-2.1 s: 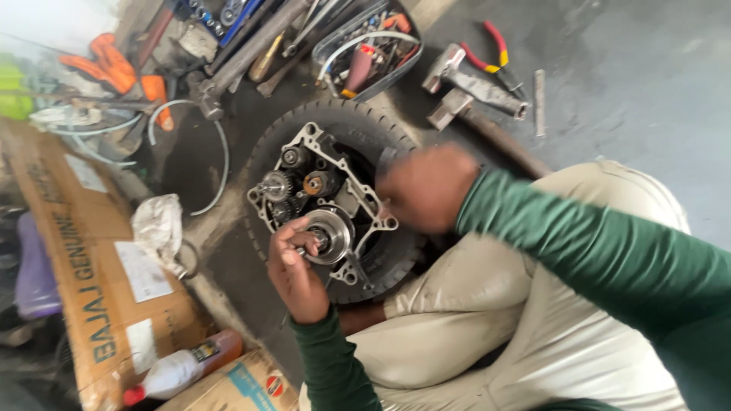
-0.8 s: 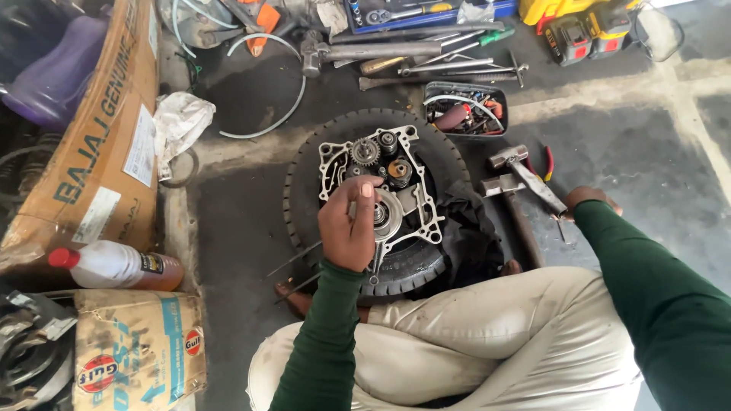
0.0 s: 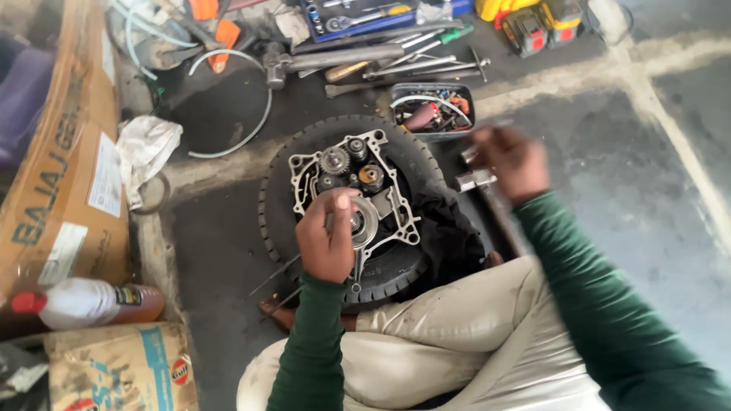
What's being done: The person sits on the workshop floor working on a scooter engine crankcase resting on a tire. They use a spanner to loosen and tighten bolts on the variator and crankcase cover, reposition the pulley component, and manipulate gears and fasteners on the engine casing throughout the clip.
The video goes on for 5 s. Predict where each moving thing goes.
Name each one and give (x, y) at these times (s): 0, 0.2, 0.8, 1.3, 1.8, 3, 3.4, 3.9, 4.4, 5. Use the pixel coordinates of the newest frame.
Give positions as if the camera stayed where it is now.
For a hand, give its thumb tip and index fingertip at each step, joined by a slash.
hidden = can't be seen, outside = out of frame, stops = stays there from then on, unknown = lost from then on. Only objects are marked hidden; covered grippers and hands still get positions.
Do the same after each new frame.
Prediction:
flat metal scraper blade: (489, 129) (433, 169) (422, 193) (426, 198) (421, 203) (411, 192) (411, 196) stops
left hand: (342, 197)/(352, 193) (341, 199)/(353, 195) (349, 196)/(357, 194) (359, 194)/(361, 195) (354, 194)/(362, 197) stops
right hand: (481, 138)/(474, 137) (428, 170)/(430, 167) (423, 192)/(415, 189) (427, 195)/(419, 196) (423, 200)/(415, 201) (411, 195)/(411, 188) (411, 197)/(412, 190) (416, 205)/(412, 197) (412, 210)/(413, 204) (407, 203)/(409, 195)

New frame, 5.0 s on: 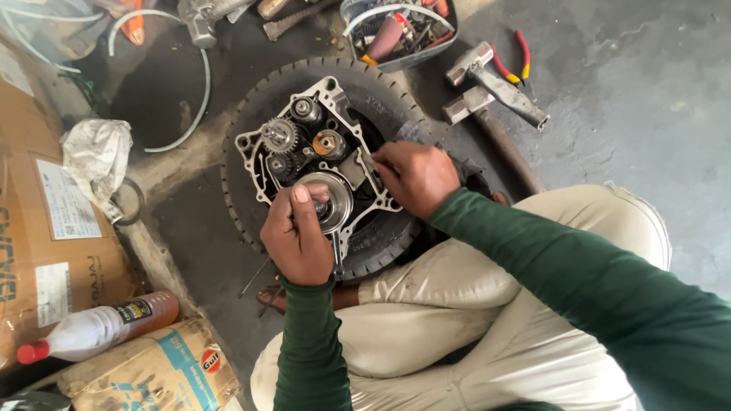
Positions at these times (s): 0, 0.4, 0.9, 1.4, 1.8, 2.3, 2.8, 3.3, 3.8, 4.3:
flat metal scraper blade: (378, 162) (382, 163) (385, 163) (388, 176) (388, 176) (386, 165) (390, 178) (386, 175) (379, 158) (382, 165)
right hand: (379, 170)/(379, 160) (384, 171)/(387, 165) (382, 170)/(383, 160) (388, 182)/(389, 175) (385, 183)/(390, 174) (382, 172)/(383, 162) (390, 186)/(392, 176) (385, 181)/(386, 174) (378, 166)/(379, 157) (383, 173)/(384, 165)

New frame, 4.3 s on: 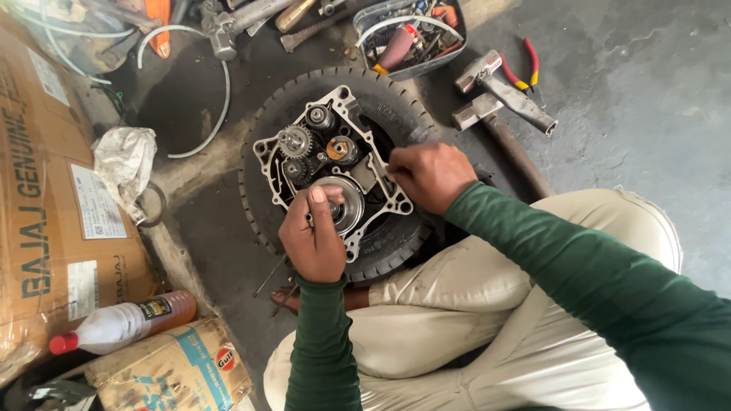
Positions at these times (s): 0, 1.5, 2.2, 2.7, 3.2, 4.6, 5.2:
right hand: (394, 176)/(396, 169) (399, 168)/(390, 168) (399, 163)/(387, 165) (397, 163)/(388, 165) (398, 166)/(387, 166) (395, 165)/(384, 164) (393, 161)/(385, 164)

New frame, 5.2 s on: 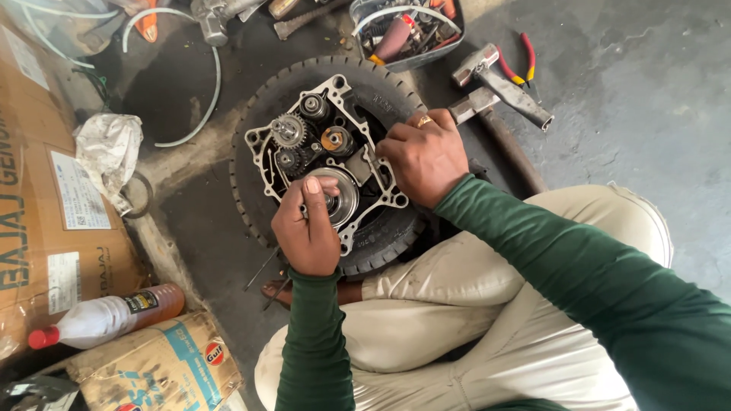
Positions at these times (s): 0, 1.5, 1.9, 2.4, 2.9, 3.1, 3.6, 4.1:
black cloth rag: (433, 217) (433, 217) (433, 217) (433, 217) (433, 217) (433, 217) (433, 217) (416, 193)
right hand: (391, 153)/(382, 156) (395, 165)/(390, 161) (396, 164)/(392, 162) (397, 163)/(392, 162) (390, 172)/(382, 167) (391, 173)/(389, 171) (409, 129)/(435, 137) (413, 145)/(422, 134)

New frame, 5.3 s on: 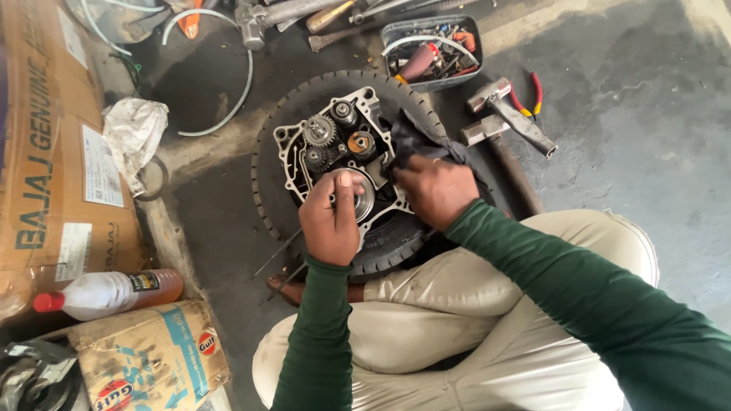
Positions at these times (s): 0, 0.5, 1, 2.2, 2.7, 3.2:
black cloth rag: (425, 148) (414, 227) (372, 218) (395, 243) (369, 235) (397, 238)
right hand: (407, 186)/(397, 176) (429, 201)/(424, 197) (395, 167)/(394, 156) (419, 206)/(418, 198) (393, 169)/(397, 160) (415, 165)/(429, 163)

